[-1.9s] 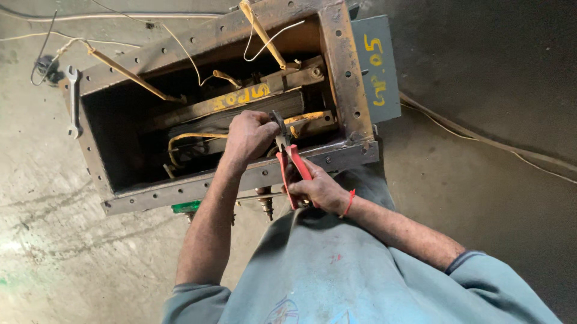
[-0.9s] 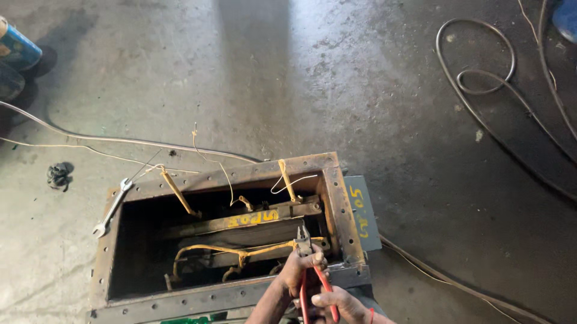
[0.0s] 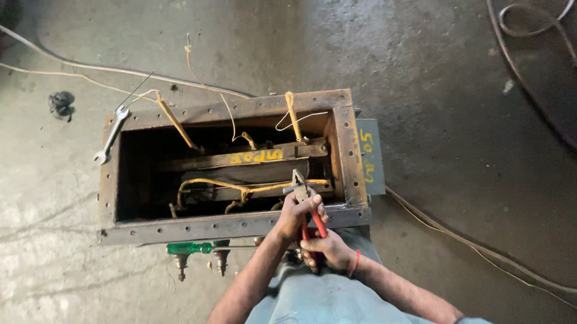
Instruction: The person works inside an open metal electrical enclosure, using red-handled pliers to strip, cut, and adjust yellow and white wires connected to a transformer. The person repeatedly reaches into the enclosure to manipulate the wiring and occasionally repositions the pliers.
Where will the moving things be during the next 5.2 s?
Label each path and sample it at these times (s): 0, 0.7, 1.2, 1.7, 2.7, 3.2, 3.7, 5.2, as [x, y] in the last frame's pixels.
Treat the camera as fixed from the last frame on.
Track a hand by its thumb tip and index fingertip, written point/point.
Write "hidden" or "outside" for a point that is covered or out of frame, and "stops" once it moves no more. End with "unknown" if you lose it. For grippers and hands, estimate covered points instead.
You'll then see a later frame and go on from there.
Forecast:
red-handled pliers: [308, 212] [326, 227] [327, 224] [325, 222] [308, 220] [308, 212] [318, 209] [326, 242]
yellow paper-wrapped wire with bare end: [260, 189] [260, 189] [260, 189] [260, 189] [260, 189] [276, 173] [283, 164] [276, 182]
left hand: [318, 195]/[316, 199] [258, 254]/[273, 259] [257, 242]/[264, 242] [313, 212]/[298, 192] [303, 193]/[304, 184] [306, 191]/[295, 180] [315, 183]/[319, 187] [320, 201]/[320, 200]
right hand: [302, 239]/[302, 242] [338, 263]/[323, 242] [338, 264]/[324, 235] [329, 257]/[327, 237] [310, 242]/[304, 233] [317, 255]/[302, 243] [331, 248]/[311, 249] [327, 289]/[327, 280]

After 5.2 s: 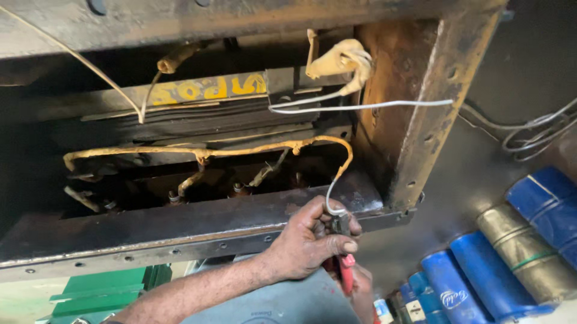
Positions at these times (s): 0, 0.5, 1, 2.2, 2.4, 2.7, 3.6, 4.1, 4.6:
red-handled pliers: [343, 252] [344, 251] [346, 248] [337, 261] [333, 259] [335, 256] [334, 260] [343, 273] [447, 300]
left hand: [353, 243]/[347, 222] [350, 238]/[329, 224] [348, 237]/[352, 214] [342, 247]/[338, 201] [338, 242]/[337, 198] [340, 241]/[333, 193] [341, 241]/[335, 195] [350, 272]/[319, 196] [397, 302]/[409, 280]
right hand: [333, 272]/[333, 260] [327, 277]/[322, 262] [334, 279]/[368, 250] [337, 262]/[334, 243] [335, 257]/[333, 239] [329, 271]/[338, 239] [328, 280]/[311, 264] [349, 275]/[338, 248] [530, 289]/[510, 262]

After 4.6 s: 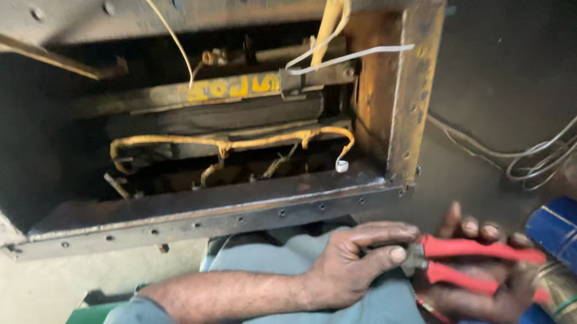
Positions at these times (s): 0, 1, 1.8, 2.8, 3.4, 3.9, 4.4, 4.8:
red-handled pliers: [446, 259] [354, 191] [313, 205] [309, 189] [294, 201] [297, 200] [413, 205] [392, 198]
yellow paper-wrapped wire with bare end: [263, 141] [263, 141] [260, 142] [258, 139] [253, 141] [253, 148] [262, 146] [253, 151]
left hand: [396, 252]/[407, 235] [286, 182]/[281, 159] [288, 178]/[289, 173] [363, 188]/[371, 159] [361, 162]/[353, 160] [365, 150]/[358, 147] [341, 183]/[333, 168] [366, 206]/[364, 199]
right hand: [526, 250]/[505, 227] [370, 224]/[403, 191] [310, 251]/[353, 234] [307, 253]/[326, 214] [277, 227]/[301, 194] [281, 217]/[336, 181] [496, 279]/[518, 188] [457, 232]/[463, 147]

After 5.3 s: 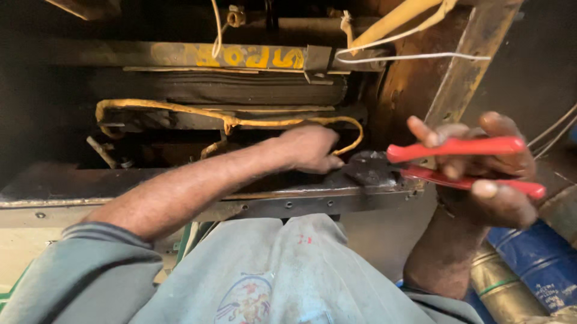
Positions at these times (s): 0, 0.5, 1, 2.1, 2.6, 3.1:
red-handled pliers: [428, 162] [371, 149] [353, 134] [356, 98] [354, 73] [366, 100]
yellow paper-wrapped wire with bare end: [275, 123] [266, 124] [259, 133] [269, 122] [284, 113] [277, 121]
left hand: [340, 165]/[331, 149] [343, 160]/[342, 159] [350, 170]/[355, 163] [308, 157]/[310, 153] [324, 149]/[328, 148] [311, 159]/[327, 139]
right hand: [484, 187]/[486, 110] [369, 170]/[349, 129] [343, 142]/[340, 121] [345, 87]/[347, 71] [332, 72]/[338, 58] [343, 102]/[348, 78]

